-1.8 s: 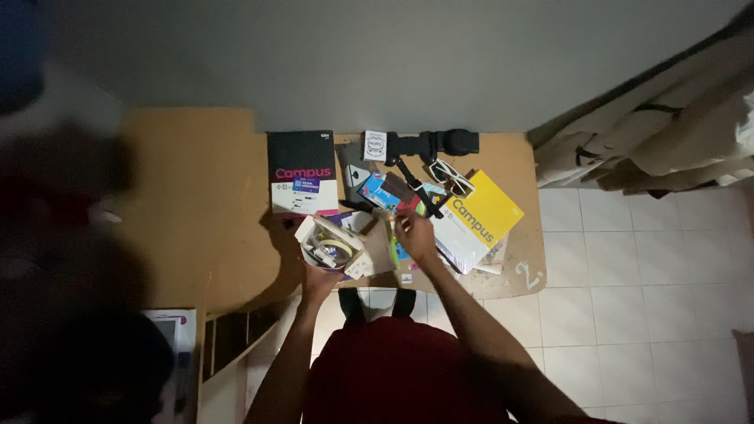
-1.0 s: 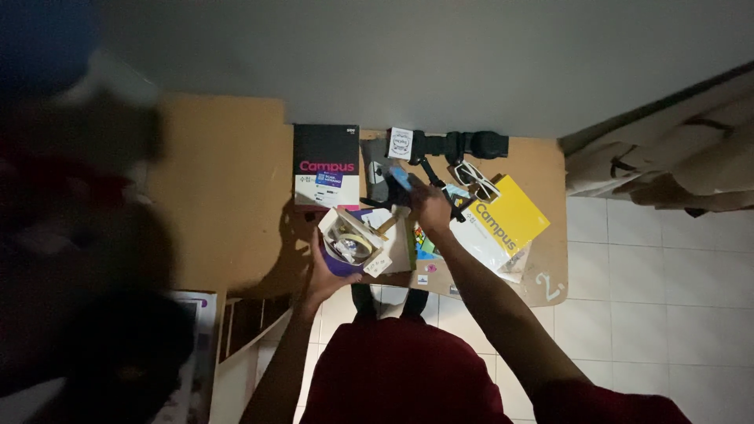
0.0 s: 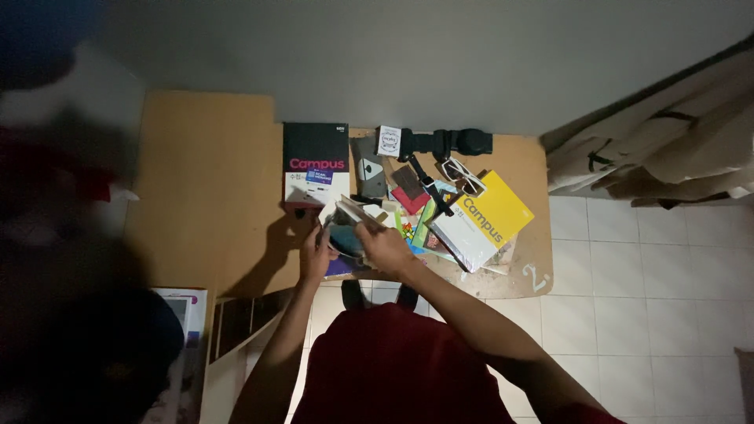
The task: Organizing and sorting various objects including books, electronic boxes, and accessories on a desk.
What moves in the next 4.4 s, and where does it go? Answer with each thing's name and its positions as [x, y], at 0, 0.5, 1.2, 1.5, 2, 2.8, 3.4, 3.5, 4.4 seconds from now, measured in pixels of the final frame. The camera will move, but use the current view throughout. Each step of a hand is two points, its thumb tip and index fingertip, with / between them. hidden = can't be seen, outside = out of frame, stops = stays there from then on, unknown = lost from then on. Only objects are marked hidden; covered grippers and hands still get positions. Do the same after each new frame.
red and brown wallet: [409, 191] [409, 191] [409, 191] [409, 191] [409, 191] [407, 186] [405, 185] [406, 184] [433, 177]
right hand: [367, 244]/[363, 228] [345, 255]/[338, 237] [338, 276]/[344, 257] [389, 245]/[388, 242] [394, 214]/[401, 186] [394, 218]/[396, 191] [393, 217]/[401, 210] [396, 211]/[403, 209] [430, 188]/[433, 187]

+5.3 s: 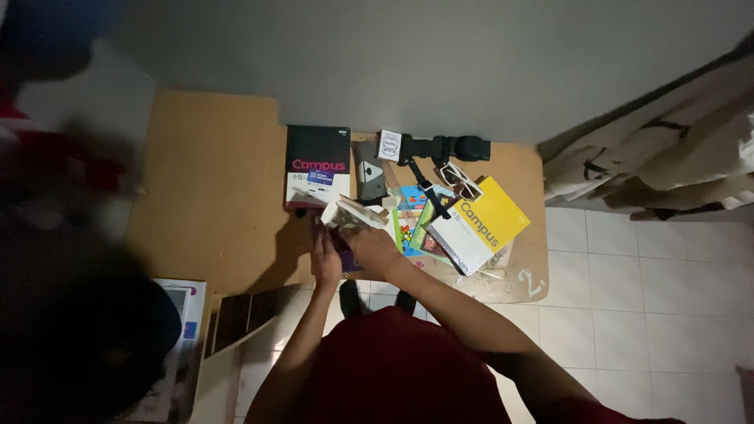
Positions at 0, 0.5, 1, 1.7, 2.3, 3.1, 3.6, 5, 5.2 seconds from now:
cream watch with black strap: [379, 201] [379, 201] [379, 201] [379, 201] [379, 201] [379, 201] [379, 201] [384, 202] [398, 189]
left hand: [326, 235]/[323, 227] [341, 238]/[336, 227] [327, 244]/[325, 240] [328, 234]/[328, 225] [329, 237]/[321, 224] [329, 243]/[324, 233] [328, 240]/[322, 227] [336, 246]/[323, 238] [321, 240]/[300, 236]
right hand: [346, 276]/[349, 238] [340, 263]/[340, 230] [341, 272]/[341, 243] [340, 276]/[347, 251] [344, 276]/[349, 251] [346, 272]/[347, 246] [350, 272]/[352, 250] [397, 201]/[399, 197] [415, 185]/[416, 182]

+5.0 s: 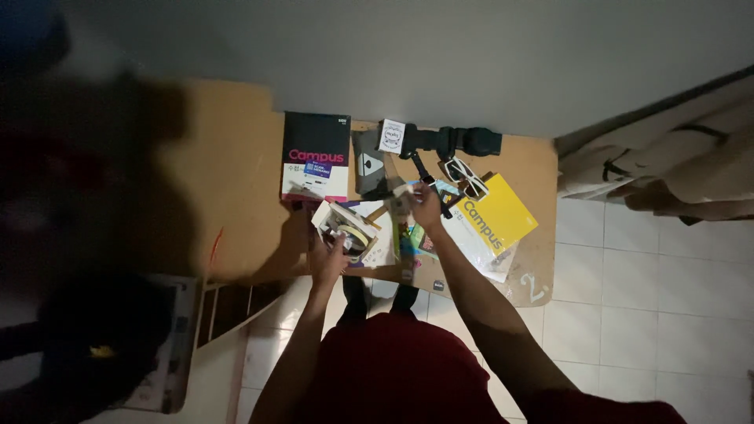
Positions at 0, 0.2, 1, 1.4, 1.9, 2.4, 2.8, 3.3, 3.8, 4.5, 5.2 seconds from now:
open small cardboard box: [345, 231] [350, 229] [350, 229] [356, 223] [357, 219] [357, 219] [354, 219] [359, 215] [359, 215] [358, 222] [356, 223]
cream watch with black strap: [392, 193] [406, 181] [356, 226] [360, 231] hidden hidden hidden hidden hidden hidden hidden
clear ruler: hidden hidden [399, 177] [399, 177] [399, 177] [399, 177] [399, 177] [401, 188] [436, 172] [354, 207] [336, 198]
left hand: [341, 237]/[328, 228] [325, 231]/[305, 226] [334, 220]/[332, 215] [340, 228]/[316, 220] [352, 232]/[336, 217] [348, 224]/[330, 216] [342, 226]/[337, 221] [346, 223]/[335, 223] [335, 213]/[333, 215] [334, 220]/[335, 220] [336, 222]/[332, 215]
right hand: [405, 193]/[408, 189] [422, 178]/[424, 175] [375, 242]/[378, 237] [386, 240]/[386, 225] [359, 261]/[376, 252] [404, 210]/[403, 211] [403, 207]/[411, 200] [409, 214]/[418, 212] [474, 169]/[473, 163] [373, 216]/[361, 217] [317, 212]/[321, 200]

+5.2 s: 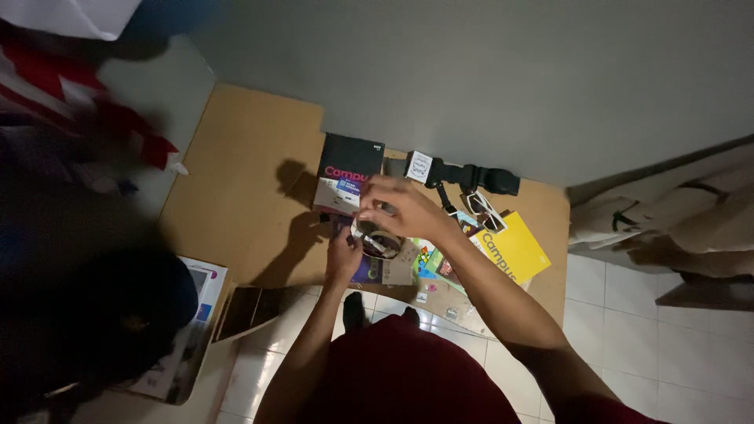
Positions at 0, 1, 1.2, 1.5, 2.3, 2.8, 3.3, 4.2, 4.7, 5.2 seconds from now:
open small cardboard box: [379, 239] [380, 237] [379, 238] [380, 236] [331, 164] [272, 71] [262, 50] [270, 65] stops
clear ruler: [368, 212] [235, 40] stops
purple and white Campus notebook: [375, 263] [375, 263] [375, 263] [375, 263] [375, 263] [375, 263] [375, 263] [362, 257] [353, 254] [357, 253]
left hand: [357, 238]/[354, 230] [354, 233]/[353, 241] [355, 236]/[353, 238] [359, 241]/[353, 235] [308, 177]/[299, 174] [241, 71]/[246, 84] [227, 56]/[235, 71] [322, 223]/[312, 214] [341, 258]/[321, 241] [353, 268]/[353, 257]
right hand: [361, 218]/[364, 209] [444, 250]/[447, 239] [409, 281]/[420, 251] [388, 269]/[396, 250] [349, 188]/[354, 170] [284, 108]/[294, 87] [277, 82]/[293, 56] [401, 229]/[402, 226] [392, 252]/[392, 246] [390, 229]/[390, 218]

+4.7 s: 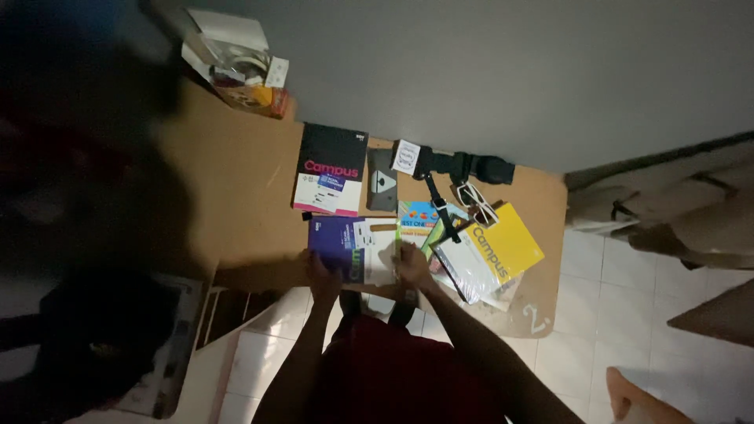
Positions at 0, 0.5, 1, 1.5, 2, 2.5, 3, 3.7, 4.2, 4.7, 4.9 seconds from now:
flat brown stick: [383, 227] [386, 227] [300, 87] hidden hidden hidden hidden hidden hidden hidden hidden
purple and white Campus notebook: [355, 250] [359, 248] [370, 245] [368, 243] [369, 249] [358, 247] [361, 247] [371, 239] [362, 260] [336, 180] [324, 162]
left hand: [339, 265]/[318, 247] [352, 274]/[352, 261] [358, 271]/[360, 265] [355, 264]/[361, 261] [356, 282]/[355, 281] [322, 255]/[319, 252] [327, 258]/[329, 255] [351, 252]/[357, 248] [320, 253]/[340, 260] [305, 197]/[306, 193] [293, 180]/[299, 180]
right hand: [392, 256]/[393, 250] [390, 233]/[390, 221] [304, 88]/[303, 79] [274, 63]/[268, 42] [302, 78]/[292, 61] [398, 272]/[398, 263] [400, 265]/[397, 264] [401, 292]/[403, 266] [385, 294]/[382, 276] [352, 209]/[352, 199] [343, 189]/[348, 182]

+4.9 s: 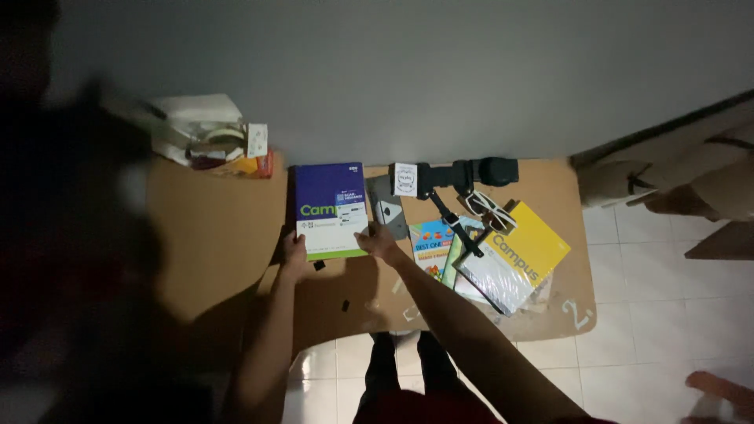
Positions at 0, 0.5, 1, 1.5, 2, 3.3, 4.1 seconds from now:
purple and white Campus notebook: [332, 211] [320, 203] [324, 203] [329, 208] [353, 205] stops
yellow and white Campus notebook pack: [512, 257] [512, 257] [512, 257] [512, 257] [512, 257] [539, 273] [440, 262]
left hand: [303, 233]/[308, 231] [303, 230]/[302, 230] [304, 232]/[294, 235] [310, 231]/[295, 230] [425, 278]/[421, 267] [502, 274]/[496, 270] [416, 315]/[413, 295]
right hand: [356, 233]/[359, 224] [351, 233]/[354, 233] [366, 234]/[361, 230] [356, 251]/[352, 244] [474, 280]/[476, 273] [556, 316]/[545, 313] [481, 298]/[471, 278]

